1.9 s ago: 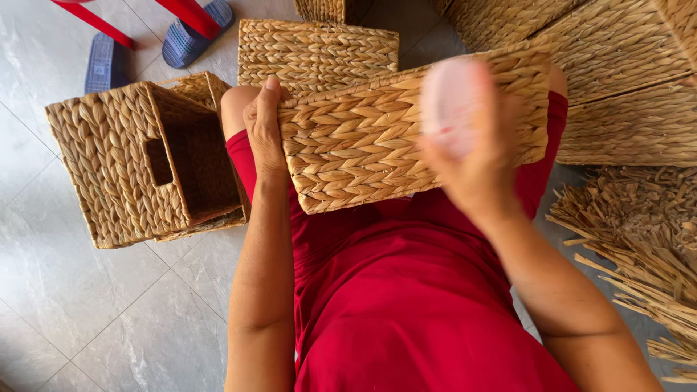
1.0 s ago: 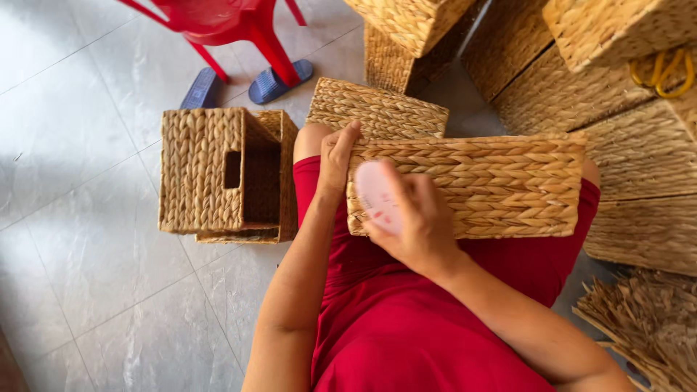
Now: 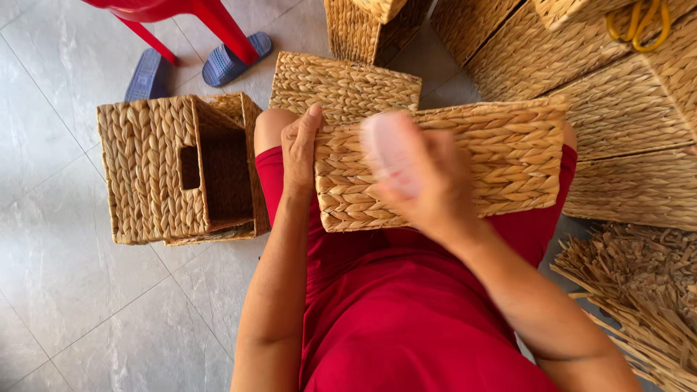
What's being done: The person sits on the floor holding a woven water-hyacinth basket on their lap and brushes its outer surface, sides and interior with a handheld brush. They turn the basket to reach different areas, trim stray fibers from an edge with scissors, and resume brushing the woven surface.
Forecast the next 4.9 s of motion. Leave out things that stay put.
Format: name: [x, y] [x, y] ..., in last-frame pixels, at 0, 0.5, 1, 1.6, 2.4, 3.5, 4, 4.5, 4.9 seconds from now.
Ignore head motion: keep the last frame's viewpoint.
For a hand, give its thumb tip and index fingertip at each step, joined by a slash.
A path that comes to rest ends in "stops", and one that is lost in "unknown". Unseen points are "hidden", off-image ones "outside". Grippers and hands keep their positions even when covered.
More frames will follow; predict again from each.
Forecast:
rectangular woven basket: [441, 163] [445, 161] [440, 159] [441, 159] [440, 157] [432, 148] [425, 165] [512, 200] [451, 191]
pink oval scrub brush: [393, 155] [394, 168] [568, 145] [438, 199] [445, 154] [561, 168] [573, 191] [641, 202] [540, 186]
left hand: [311, 110]/[319, 135] [316, 104]/[324, 133] [310, 106]/[320, 131] [308, 102]/[319, 129] [307, 105]/[322, 127] [395, 74]/[392, 68] [579, 107]/[543, 99] [450, 132]/[435, 140] [377, 130]/[376, 156]
right hand: [383, 181]/[405, 122] [378, 191]/[408, 134] [538, 167]/[601, 118] [429, 224]/[455, 174] [431, 181]/[463, 128] [539, 181]/[604, 146] [584, 204]/[604, 160] [663, 219]/[661, 170] [514, 217]/[586, 161]

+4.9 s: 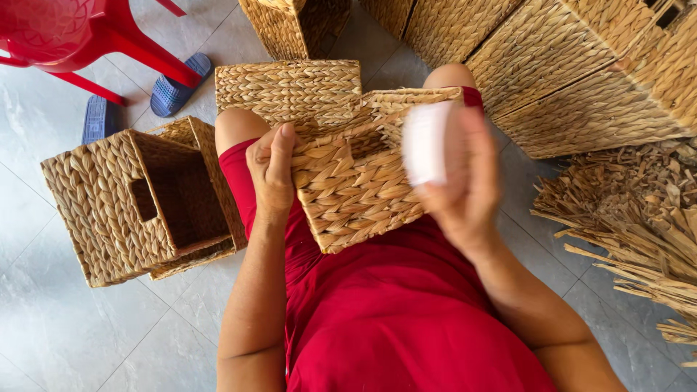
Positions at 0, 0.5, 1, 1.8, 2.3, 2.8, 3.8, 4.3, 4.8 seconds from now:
rectangular woven basket: [376, 169] [368, 168] [372, 158] [373, 160] [366, 163] [355, 165] [351, 163] [359, 160] [352, 160]
pink oval scrub brush: [433, 144] [442, 139] [295, 227] [338, 214] [341, 193] [445, 126] [470, 140] [337, 213] [455, 141]
left hand: [286, 127]/[298, 152] [291, 132]/[285, 160] [285, 120]/[280, 153] [278, 120]/[280, 153] [272, 123]/[267, 157] [262, 129]/[270, 158] [250, 126]/[263, 153] [257, 128]/[273, 147] [254, 127]/[268, 152]
right hand: [419, 178]/[466, 111] [422, 160]/[464, 110] [314, 256]/[297, 206] [346, 234]/[340, 193] [339, 216]/[350, 170] [417, 149]/[469, 97] [440, 162]/[495, 117] [337, 243]/[339, 193] [433, 167]/[473, 112]

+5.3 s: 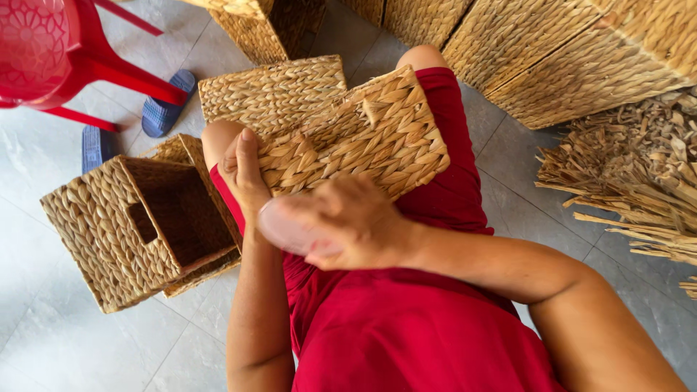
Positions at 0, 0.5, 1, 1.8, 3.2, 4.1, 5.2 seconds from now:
rectangular woven basket: [351, 147] [352, 156] [350, 156] [349, 154] [347, 155] [311, 175] [350, 127]
pink oval scrub brush: [296, 226] [349, 169] [432, 106] [433, 112] [438, 126] [495, 89] [288, 185]
left hand: [245, 132]/[257, 160] [247, 135]/[264, 157] [250, 134]/[260, 162] [248, 134]/[263, 159] [262, 130]/[274, 142] [280, 144]/[286, 152] [215, 128]/[229, 153]
right hand: [311, 253]/[290, 206] [351, 192]/[350, 138] [410, 136]/[443, 79] [413, 145]/[439, 85] [417, 153]/[459, 97] [501, 91]/[516, 59] [305, 211]/[282, 155]

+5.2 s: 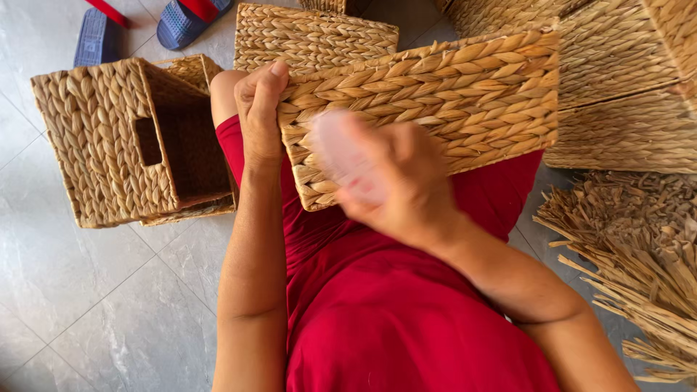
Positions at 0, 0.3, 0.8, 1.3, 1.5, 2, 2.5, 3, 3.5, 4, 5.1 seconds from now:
rectangular woven basket: [419, 114] [416, 114] [422, 117] [421, 111] [421, 106] [413, 105] [411, 103] [427, 91] [419, 81] [424, 91] [414, 111]
pink oval scrub brush: [347, 157] [571, 86] [364, 104] [349, 161] [308, 188] [473, 128] [458, 137] [357, 181] [571, 107] [352, 184] [610, 51]
left hand: [277, 67]/[281, 99] [277, 64]/[280, 99] [275, 70]/[279, 102] [275, 55]/[278, 91] [273, 57]/[288, 87] [266, 46]/[284, 77] [266, 48]/[293, 57] [280, 44]/[301, 53] [294, 34]/[320, 51] [278, 42]/[297, 62] [261, 39]/[258, 3]
right hand: [349, 188]/[360, 124] [535, 106]/[608, 47] [363, 138]/[391, 70] [348, 191]/[355, 133] [320, 217]/[319, 166] [446, 160]/[508, 108] [436, 162]/[477, 112] [350, 216]/[371, 152] [543, 123]/[615, 82] [353, 216]/[364, 163] [611, 81]/[675, 28]

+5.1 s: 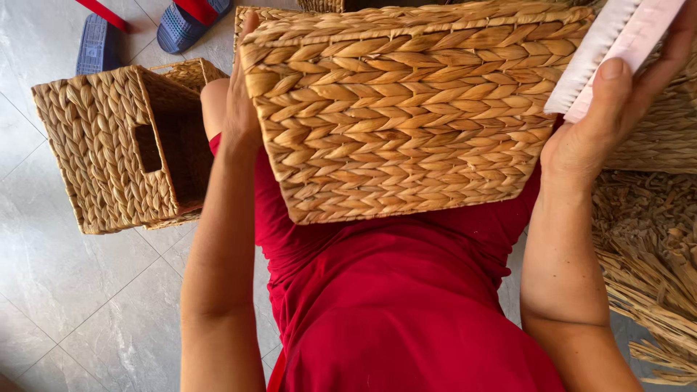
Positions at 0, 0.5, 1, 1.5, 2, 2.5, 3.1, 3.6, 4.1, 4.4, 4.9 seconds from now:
rectangular woven basket: [412, 114] [429, 103] [408, 106] [412, 107] [421, 103] [407, 115] [409, 116] [413, 108] [413, 108] [419, 108] [423, 101]
pink oval scrub brush: [612, 52] [309, 111] [567, 47] [442, 66] [311, 156] [555, 121] [465, 159] [330, 180] [469, 82] [354, 85] [340, 71]
left hand: [255, 45]/[252, 8] [261, 13]/[288, 6] [245, 20]/[280, 20] [243, 22]/[276, 19] [265, 13]/[284, 21] [257, 27]/[274, 7] [250, 34]/[269, 23] [252, 27]/[270, 17] [252, 34]/[271, 23] [255, 36]/[272, 23] [244, 33]/[279, 17]
right hand: [613, 84]/[680, 28] [323, 143]/[340, 80] [523, 79]/[625, 19] [417, 106]/[475, 48] [321, 181]/[332, 124] [521, 147]/[596, 101] [450, 180]/[477, 132] [332, 204]/[340, 150] [436, 108]/[506, 56] [346, 127]/[376, 56] [321, 108]/[362, 41]

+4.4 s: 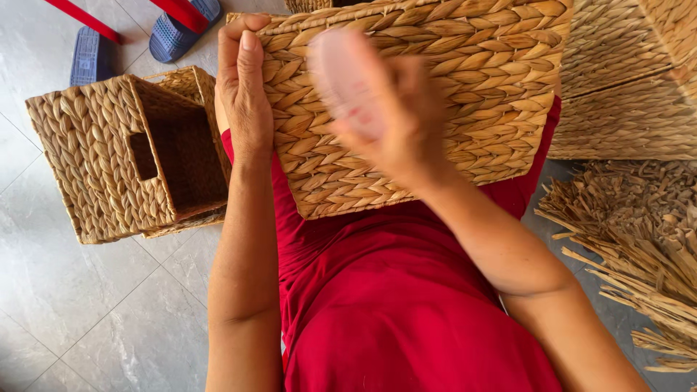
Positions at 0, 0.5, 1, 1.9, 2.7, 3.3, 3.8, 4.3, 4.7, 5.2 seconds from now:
rectangular woven basket: [412, 103] [415, 96] [408, 91] [406, 95] [406, 106] [397, 104] [395, 105] [395, 102] [396, 100] [416, 91]
pink oval scrub brush: [346, 83] [332, 70] [588, 17] [554, 49] [541, 118] [460, 153] [353, 177] [503, 54] [480, 24] [279, 103]
left hand: [247, 39]/[263, 26] [236, 36]/[270, 20] [241, 42]/[257, 8] [246, 45]/[265, 24] [241, 45]/[262, 28] [232, 40]/[258, 38] [233, 33]/[255, 20] [230, 37]/[255, 27] [228, 44]/[255, 32] [242, 37]/[264, 31]
right hand: [341, 126]/[366, 53] [315, 107]/[352, 38] [552, 48]/outside [517, 82]/[601, 29] [506, 147]/[573, 106] [445, 174]/[491, 123] [349, 201]/[366, 146] [465, 83]/[545, 35] [450, 62]/outside [276, 144]/[289, 68]

